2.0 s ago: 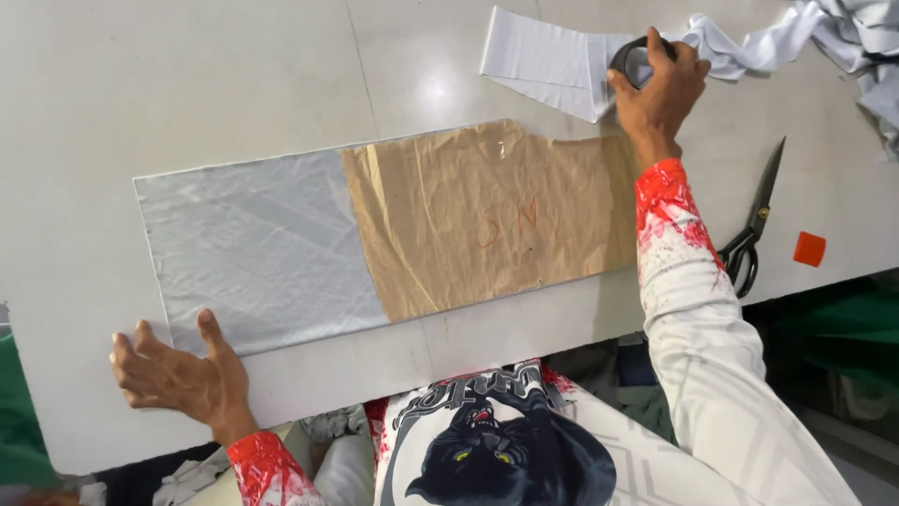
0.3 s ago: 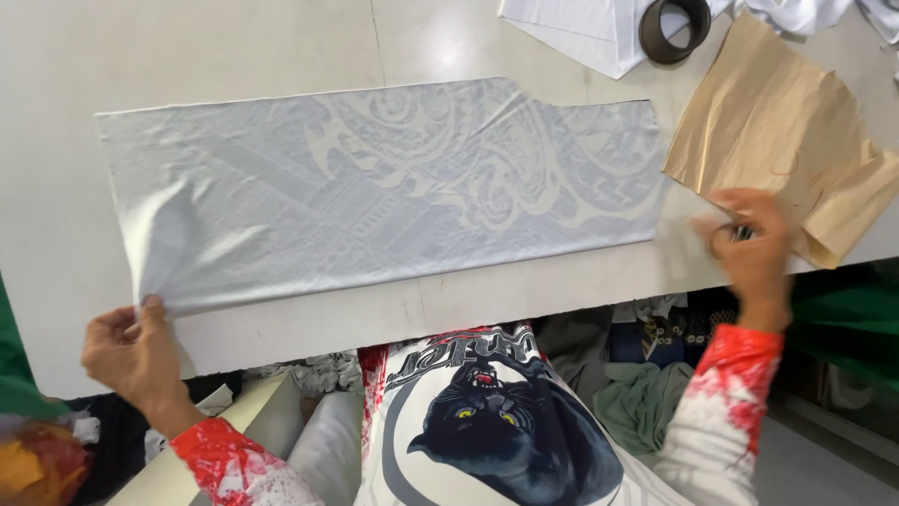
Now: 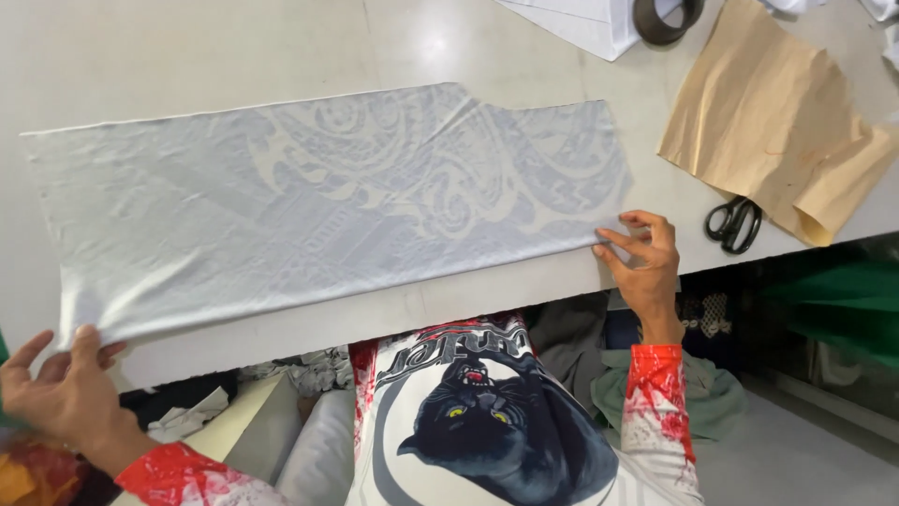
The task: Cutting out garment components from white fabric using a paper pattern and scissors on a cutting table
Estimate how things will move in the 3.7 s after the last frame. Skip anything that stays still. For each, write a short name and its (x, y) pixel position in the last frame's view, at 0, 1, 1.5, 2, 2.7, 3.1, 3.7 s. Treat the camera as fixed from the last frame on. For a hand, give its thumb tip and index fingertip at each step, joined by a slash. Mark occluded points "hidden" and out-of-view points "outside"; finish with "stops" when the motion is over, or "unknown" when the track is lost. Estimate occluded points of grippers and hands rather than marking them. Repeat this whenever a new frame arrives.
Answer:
white patterned fabric panel: (337, 204) (341, 209) (360, 223) (370, 204) (389, 154) stops
left hand: (95, 323)/(60, 333) (95, 285)/(64, 273) (133, 301)/(124, 297) (106, 244)/(82, 209) (307, 193)/(288, 169) (618, 285)/(630, 268) (806, 292)/(823, 277)
right hand: (598, 244)/(603, 227) (589, 212)/(594, 190) (608, 221)/(607, 212) (610, 170)/(618, 140) (570, 232)/(607, 192) outside outside

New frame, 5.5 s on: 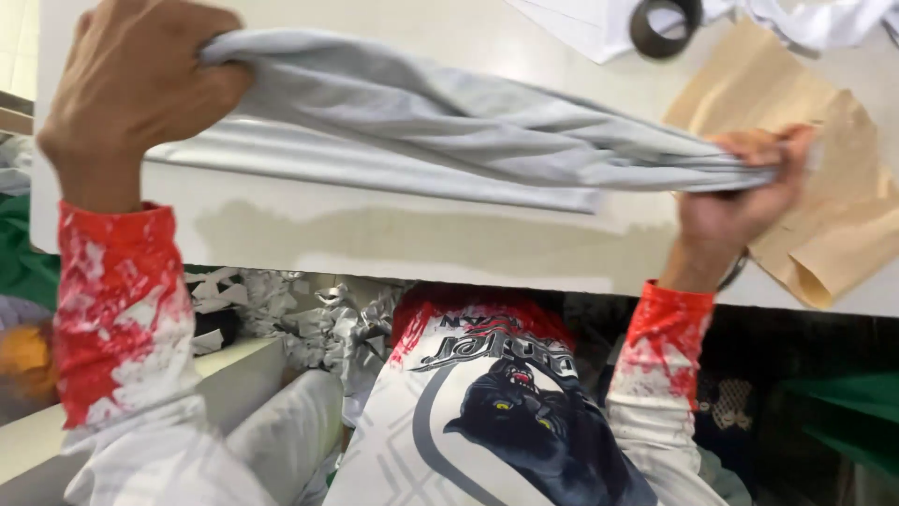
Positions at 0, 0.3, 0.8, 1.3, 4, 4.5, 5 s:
black tailor's scissors: (736, 267) (736, 267) (736, 267) (736, 267) (730, 24) (720, 91) outside
bundle of white fabric pieces: (478, 124) (370, 133) (343, 146) (364, 146) (359, 155) stops
long white fabric scrap: (801, 21) (801, 21) hidden hidden hidden hidden outside
left hand: (231, 69)/(206, 73) (144, 116)/(158, 100) (324, 204)/(326, 111) (334, 198)/(316, 152) unknown
right hand: (816, 137)/(811, 132) (656, 122)/(646, 123) (455, 191)/(497, 118) (439, 159)/(448, 98) (685, 101)/(726, 51) (695, 166)/(702, 120) (733, 57)/(675, 28)

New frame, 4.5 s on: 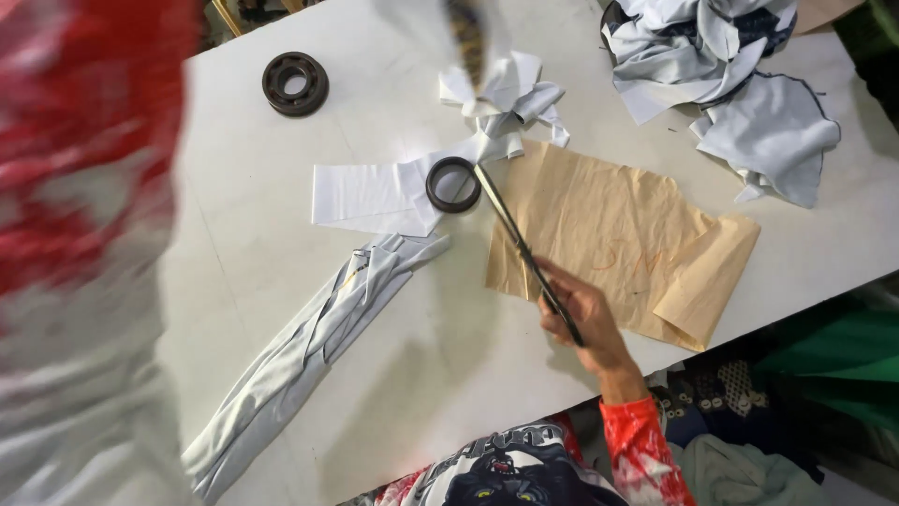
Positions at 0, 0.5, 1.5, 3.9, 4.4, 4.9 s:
black tailor's scissors: (523, 250) (451, 204) (413, 300) (363, 184) (358, 201) (358, 201)
bundle of white fabric pieces: (288, 372) (288, 372) (288, 372) (288, 372) (288, 372) (289, 394)
long white fabric scrap: hidden (457, 114) (391, 176) (239, 304) stops
narrow white fabric strip with printed patch: hidden hidden hidden (102, 352) (225, 325) (488, 361)
right hand: (538, 314)/(530, 260) (511, 235)/(461, 221) (457, 341)/(422, 310) (393, 213)/(377, 188) (271, 321)/(283, 325) (544, 410)/(529, 390)

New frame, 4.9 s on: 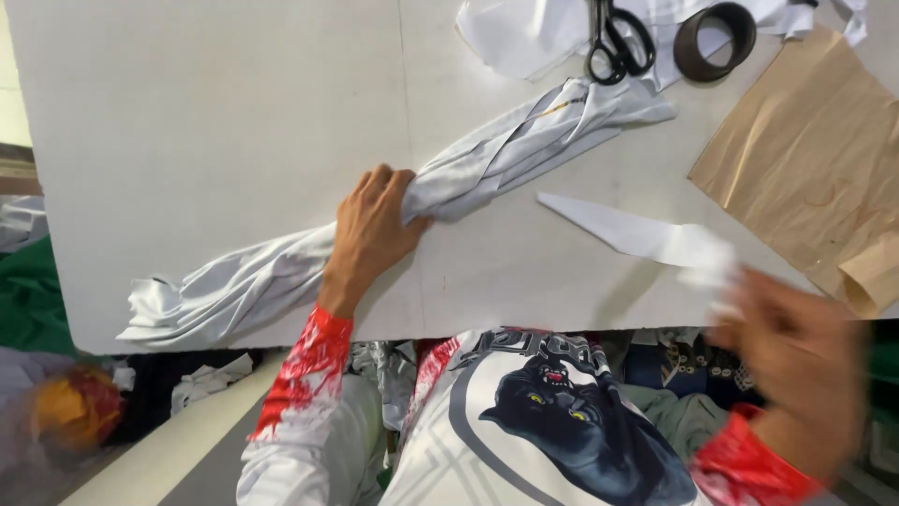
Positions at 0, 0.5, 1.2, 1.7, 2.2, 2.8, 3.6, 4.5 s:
bundle of white fabric pieces: (400, 211) (439, 207) (446, 214) (433, 223) (433, 223) (438, 218) (436, 220) (438, 173)
narrow white fabric strip with printed patch: (667, 242) (552, 246) (510, 277) (398, 184) (434, 266) (390, 227) (413, 241) (409, 189)
left hand: (427, 229)/(410, 181) (475, 182)/(469, 159) (425, 170)/(416, 167) (357, 147)/(337, 164) (393, 204)/(404, 219) (395, 233)/(411, 249) (412, 242)/(426, 261) (433, 290)/(399, 330)
right hand: (723, 306)/(709, 282) (434, 221)/(440, 188) (458, 209)/(463, 196) (506, 304)/(513, 300) (476, 307)/(478, 294) (413, 234)/(419, 234) (440, 243)/(432, 241) (362, 36)/(389, 49)

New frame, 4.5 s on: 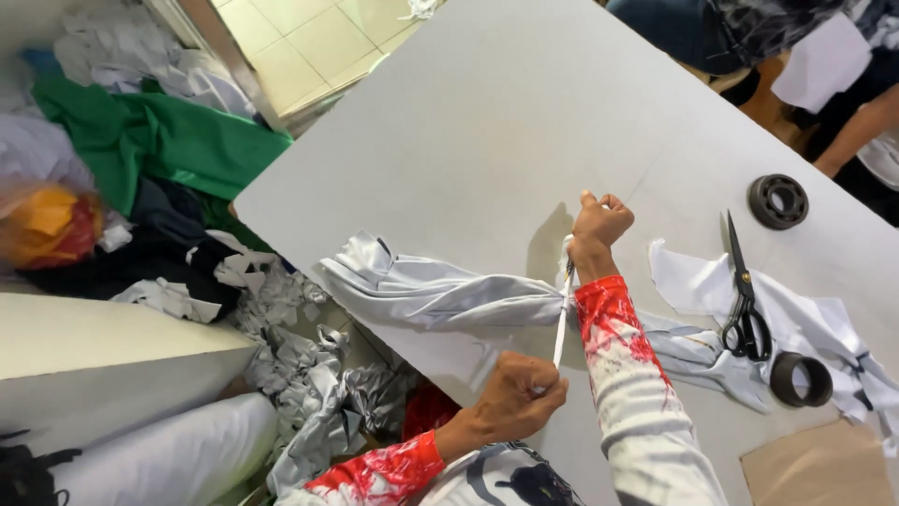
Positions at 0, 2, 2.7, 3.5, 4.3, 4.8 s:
bundle of white fabric pieces: (562, 306) (589, 385) (590, 375) (596, 399) (589, 385) (577, 386)
narrow white fabric strip with printed patch: (566, 302) hidden (641, 404) (657, 470) (647, 413) (621, 442)
left hand: (563, 382)/(520, 391) (470, 416)/(470, 421) (619, 425)/(619, 412) (619, 459)/(634, 460) (650, 431)/(624, 420) (618, 443)/(631, 439)

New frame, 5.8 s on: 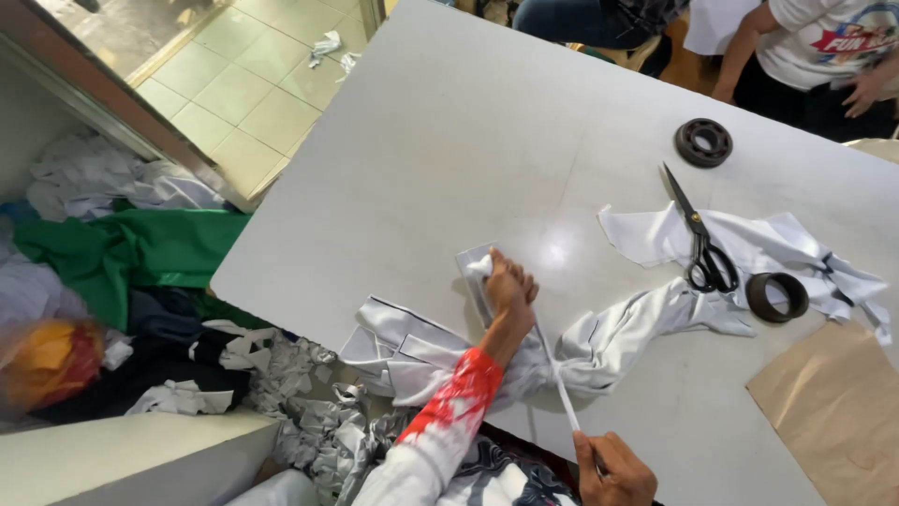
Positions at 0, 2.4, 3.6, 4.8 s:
bundle of white fabric pieces: (545, 365) (513, 271) (450, 266) (450, 266)
narrow white fabric strip with printed patch: (551, 363) (528, 286) stops
curved white fabric pieces with dark edge: hidden outside (643, 371) (647, 375)
left hand: (491, 244)/(505, 273) (543, 288)/(519, 242) (605, 399)/(607, 401) (606, 396)/(606, 399)
right hand: (577, 430)/(580, 451) outside (676, 432)/(677, 431) (686, 440)/(685, 434)

